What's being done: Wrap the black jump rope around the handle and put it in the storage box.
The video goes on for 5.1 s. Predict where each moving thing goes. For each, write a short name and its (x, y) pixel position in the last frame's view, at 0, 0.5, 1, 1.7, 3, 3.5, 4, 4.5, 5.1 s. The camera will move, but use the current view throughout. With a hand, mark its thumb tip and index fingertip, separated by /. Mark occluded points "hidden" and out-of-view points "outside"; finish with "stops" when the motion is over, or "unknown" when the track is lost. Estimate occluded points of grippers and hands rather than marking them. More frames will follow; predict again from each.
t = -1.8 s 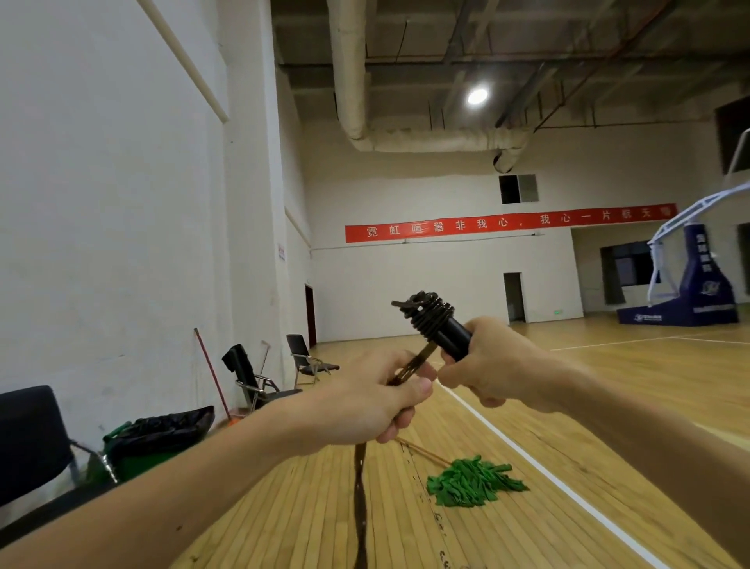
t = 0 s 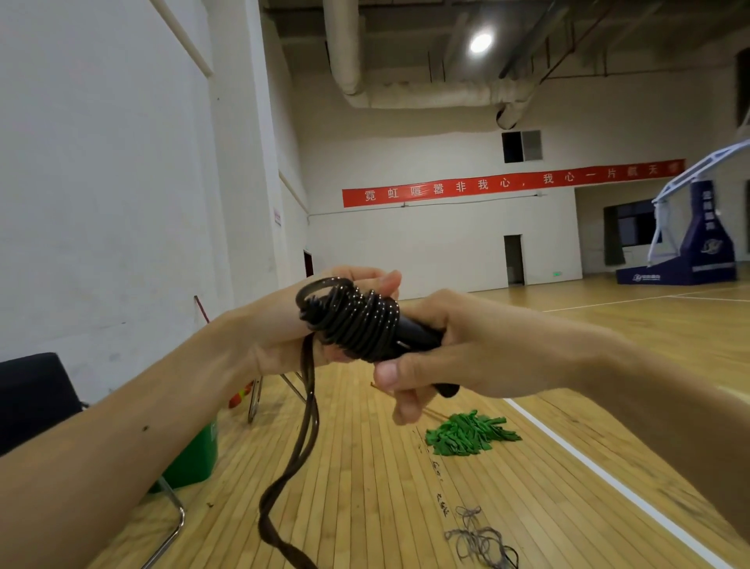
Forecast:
black jump rope: (373, 328) (389, 292) (421, 283) (400, 360) (352, 359) (341, 331) (351, 302) (403, 297) (378, 356)
right hand: (376, 381)/(371, 378) (393, 341)/(400, 347) (416, 314)/(428, 327) (406, 386)/(431, 392) (380, 416)/(399, 411) (356, 373)/(367, 375) (353, 334)/(378, 341) (407, 318)/(432, 326) (393, 377)/(419, 382)

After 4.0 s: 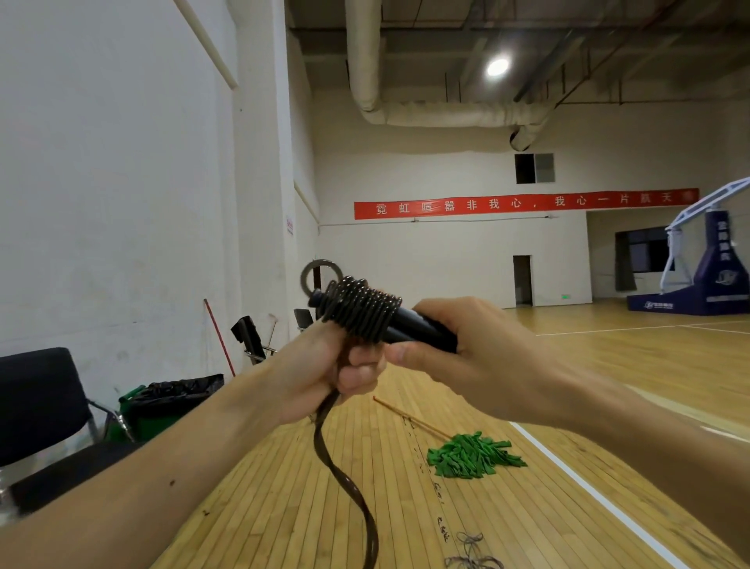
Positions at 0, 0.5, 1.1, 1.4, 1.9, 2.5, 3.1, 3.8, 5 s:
black jump rope: (377, 317) (427, 315) (402, 373) (392, 393) (385, 342) (423, 331) (425, 363) (377, 355) (439, 338)
left hand: (365, 327)/(367, 353) (444, 378)/(426, 397) (435, 342)/(417, 325) (429, 347)/(400, 343) (413, 320)/(419, 374) (444, 391)/(433, 417) (439, 323)/(405, 314) (416, 314)/(394, 352) (425, 377)/(393, 387)
right hand: (383, 349)/(406, 358) (429, 336)/(455, 345) (416, 394)/(443, 401) (409, 418)/(428, 414) (406, 388)/(403, 385) (439, 352)/(454, 362) (441, 385)/(452, 389) (394, 388)/(406, 390) (450, 357)/(460, 358)

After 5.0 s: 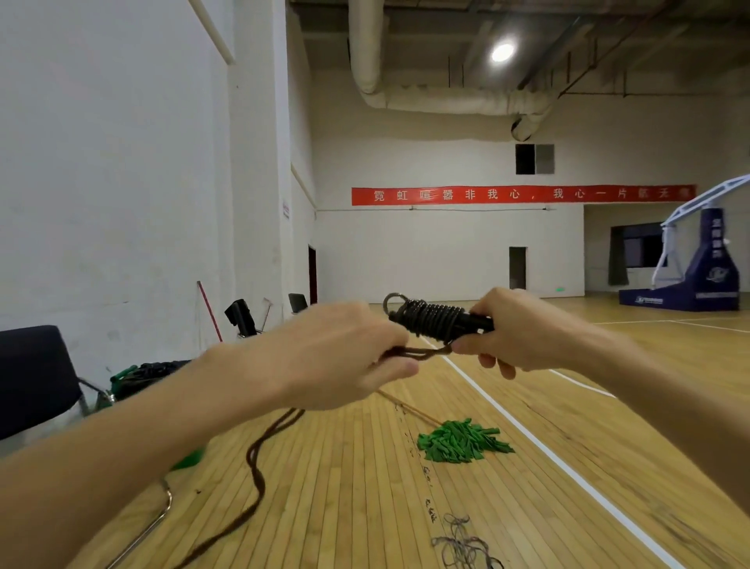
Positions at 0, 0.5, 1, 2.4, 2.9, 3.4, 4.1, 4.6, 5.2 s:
black jump rope: (439, 321) (384, 380) (352, 339) (409, 344) (368, 390) (379, 297) (425, 273) (441, 287) (391, 365)
left hand: (425, 360)/(391, 369) (421, 301)/(389, 313) (403, 293)/(397, 326) (429, 323)/(417, 319) (417, 336)/(380, 337) (382, 316)/(390, 321) (430, 287)/(439, 303) (423, 337)/(415, 357) (435, 362)/(405, 326)
right hand: (449, 342)/(459, 343) (408, 402)/(415, 400) (389, 385)/(395, 383) (416, 357)/(426, 365) (401, 413)/(409, 413) (393, 350)/(391, 350) (405, 334)/(418, 322) (443, 339)/(446, 332) (424, 383)/(434, 386)

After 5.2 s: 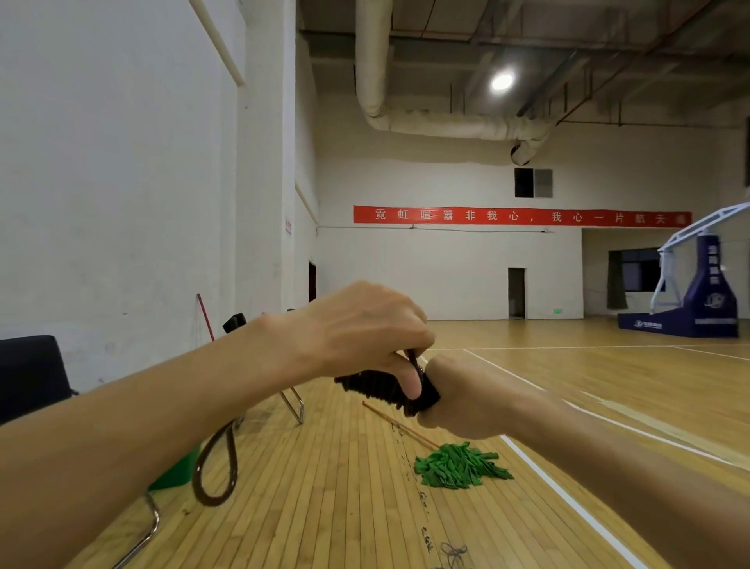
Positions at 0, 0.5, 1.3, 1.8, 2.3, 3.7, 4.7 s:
black jump rope: (393, 388) (368, 414) (430, 304) (426, 321) (401, 386) (374, 387) outside
left hand: (436, 387)/(407, 349) (423, 399)/(375, 378) (410, 325)/(406, 370) (427, 392)/(403, 398) (431, 369)/(412, 358) (382, 373)/(382, 380) outside
right hand: (425, 406)/(435, 410) (379, 457)/(403, 438) (408, 352)/(427, 354) (415, 370)/(434, 364) (406, 428)/(422, 419) (366, 410)/(390, 367) outside

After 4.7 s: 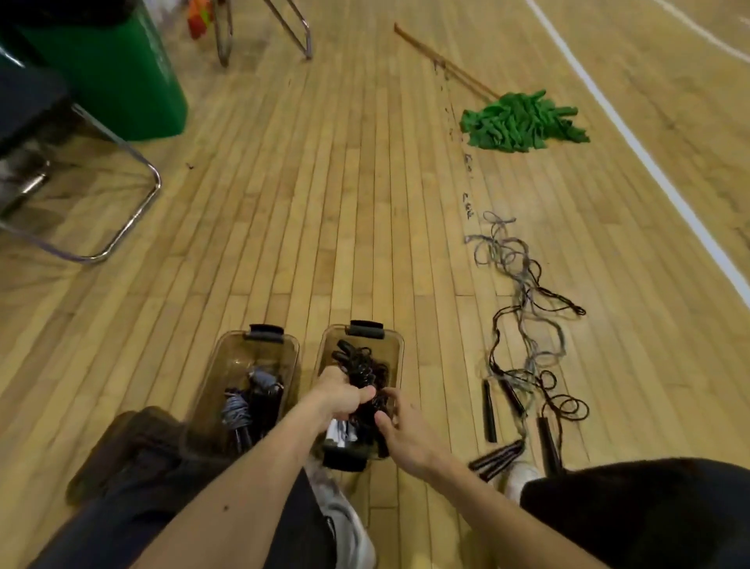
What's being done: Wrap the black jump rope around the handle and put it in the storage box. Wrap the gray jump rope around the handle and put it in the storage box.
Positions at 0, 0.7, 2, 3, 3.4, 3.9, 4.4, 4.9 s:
gray jump rope with black handles: (524, 328) (524, 328) (508, 456) (690, 191) hidden hidden hidden outside
left hand: (373, 386)/(362, 387) (381, 357)/(358, 359) (485, 463)/(498, 455) outside unknown
right hand: (374, 409)/(378, 387) (364, 391)/(378, 360) (499, 448)/(495, 462) outside unknown

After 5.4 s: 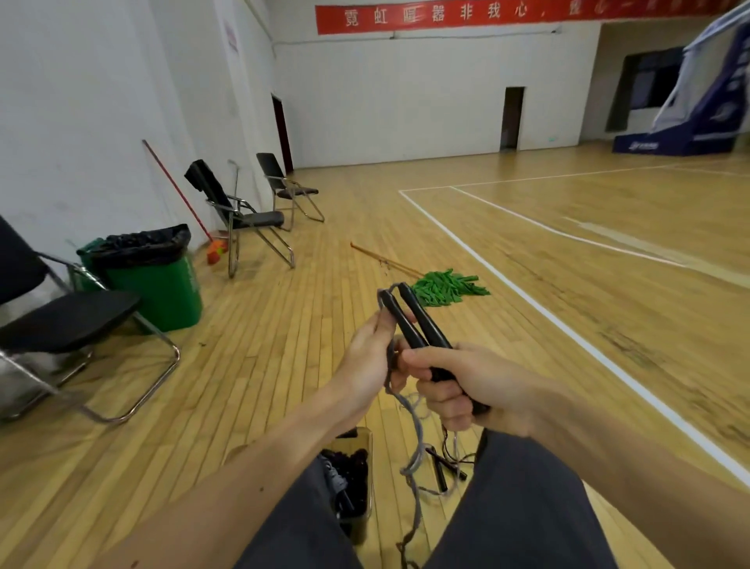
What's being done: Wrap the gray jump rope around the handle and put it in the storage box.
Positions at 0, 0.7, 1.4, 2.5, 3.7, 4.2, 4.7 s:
gray jump rope with black handles: (422, 340) (421, 358) (420, 391) (482, 294) (422, 377) (430, 370) (444, 326)
left hand: (391, 305)/(414, 327) (378, 373)/(391, 365) (457, 366)/(448, 371) (448, 312)/(439, 353) (440, 329)/(434, 343) (460, 324)/(445, 348) (444, 320)/(462, 327)
right hand: (399, 358)/(429, 380) (412, 386)/(431, 397) (412, 426)/(459, 432) (487, 272)/(494, 340) (417, 377)/(472, 405) (432, 379)/(474, 407) (424, 373)/(451, 382)

